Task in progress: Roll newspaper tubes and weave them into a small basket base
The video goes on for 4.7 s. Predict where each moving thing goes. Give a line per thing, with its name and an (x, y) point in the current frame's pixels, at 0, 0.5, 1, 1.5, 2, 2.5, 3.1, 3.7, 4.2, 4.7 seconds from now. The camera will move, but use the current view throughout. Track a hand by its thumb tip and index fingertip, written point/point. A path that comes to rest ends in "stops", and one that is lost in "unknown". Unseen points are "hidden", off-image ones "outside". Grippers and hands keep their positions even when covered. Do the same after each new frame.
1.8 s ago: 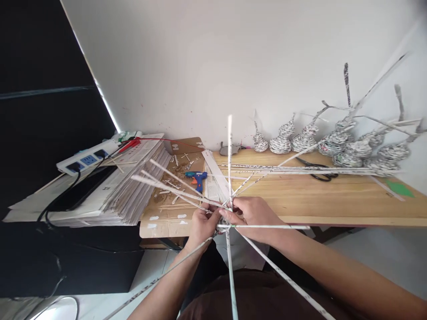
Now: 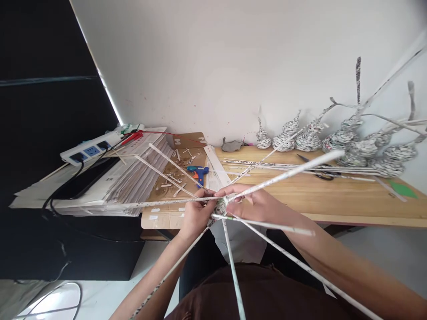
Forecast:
woven newspaper basket base with long tube spokes: (220, 207) (227, 213) (232, 212) (233, 216) (232, 215) (231, 212) (236, 208) (233, 203) (235, 197) (238, 199)
left hand: (218, 198)/(217, 197) (224, 202)/(222, 204) (228, 205)/(227, 202) (230, 205)/(228, 203) (229, 204)/(227, 202) (227, 204)/(226, 200) (231, 200)/(230, 197) (230, 193)/(229, 191) (230, 192)/(231, 185) (232, 189)/(238, 186)
right hand: (233, 197)/(219, 199) (226, 204)/(223, 202) (234, 195)/(234, 190) (266, 163)/(274, 159) (249, 181)/(240, 178) (237, 205)/(234, 201) (236, 193)/(239, 197) (236, 192)/(241, 183) (239, 187)/(238, 184) (240, 188)/(239, 184)

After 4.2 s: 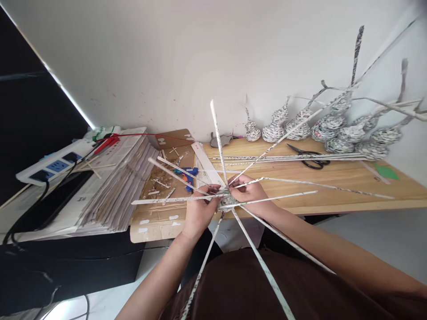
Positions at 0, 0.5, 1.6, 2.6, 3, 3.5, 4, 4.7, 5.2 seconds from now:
right hand: (229, 189)/(228, 186) (230, 189)/(229, 186) (233, 189)/(229, 187) (229, 193)/(225, 192) (229, 190)/(227, 189) (228, 189)/(228, 191) (224, 186)/(230, 194) (232, 190)/(231, 192) (229, 203)/(227, 202)

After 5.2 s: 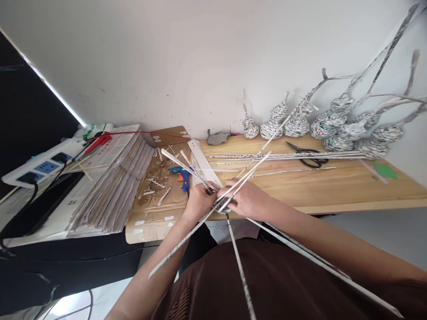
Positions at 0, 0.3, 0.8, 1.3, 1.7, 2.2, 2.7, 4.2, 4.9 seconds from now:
right hand: (224, 204)/(222, 203) (220, 202)/(219, 203) (227, 191)/(225, 190) (227, 188)/(227, 188) (228, 187)/(227, 183) (231, 186)/(229, 182) (230, 194)/(228, 192) (230, 193)/(228, 197) (232, 195)/(229, 202)

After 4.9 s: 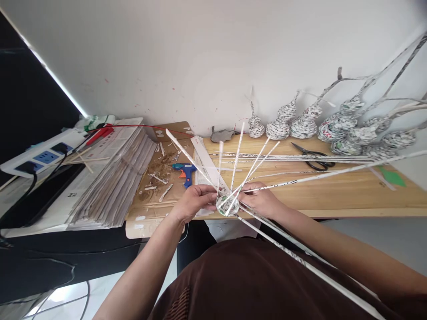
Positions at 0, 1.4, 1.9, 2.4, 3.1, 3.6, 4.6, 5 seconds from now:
woven newspaper basket base with long tube spokes: (228, 204) (226, 213) (226, 203) (230, 211) (232, 212) (233, 215) stops
left hand: (219, 196)/(221, 191) (227, 200)/(226, 199) (220, 193)/(220, 194) (226, 200)/(226, 200) stops

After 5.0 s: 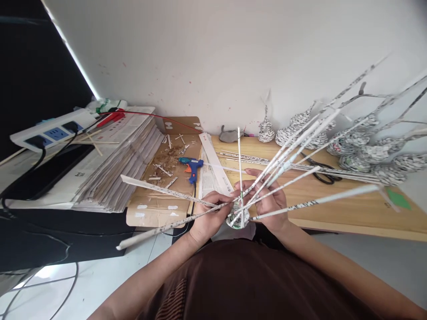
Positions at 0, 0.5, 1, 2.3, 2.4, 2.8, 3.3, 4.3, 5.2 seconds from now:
woven newspaper basket base with long tube spokes: (238, 216) (234, 212) (234, 207) (234, 207) (234, 206) (233, 209) (233, 208) (230, 209) (227, 204)
left hand: (230, 203)/(232, 202) (229, 202)/(232, 201) (226, 198)/(231, 196) (228, 198)/(230, 195) (228, 198)/(230, 195) (228, 199)/(230, 196) (227, 198)/(229, 195) (225, 195)/(227, 197) (222, 194)/(224, 194)
right hand: (256, 182)/(247, 172) (255, 168)/(254, 166) (249, 200)/(242, 188) (252, 193)/(250, 195) (255, 195)/(252, 194) (251, 198)/(247, 198) (247, 199)/(241, 200) unknown

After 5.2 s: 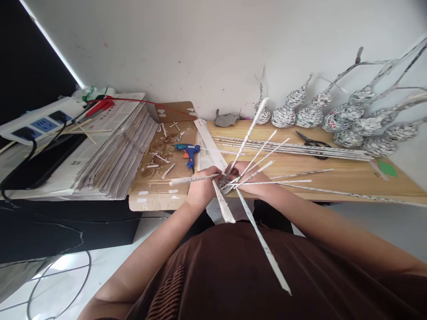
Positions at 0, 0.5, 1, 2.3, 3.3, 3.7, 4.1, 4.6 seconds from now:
right hand: (227, 180)/(226, 179) (227, 180)/(228, 180) (228, 180)/(226, 176) (231, 178)/(230, 173) (232, 181)/(234, 180) (231, 181)/(234, 181) (234, 180)/(232, 179) (242, 175)/(240, 180)

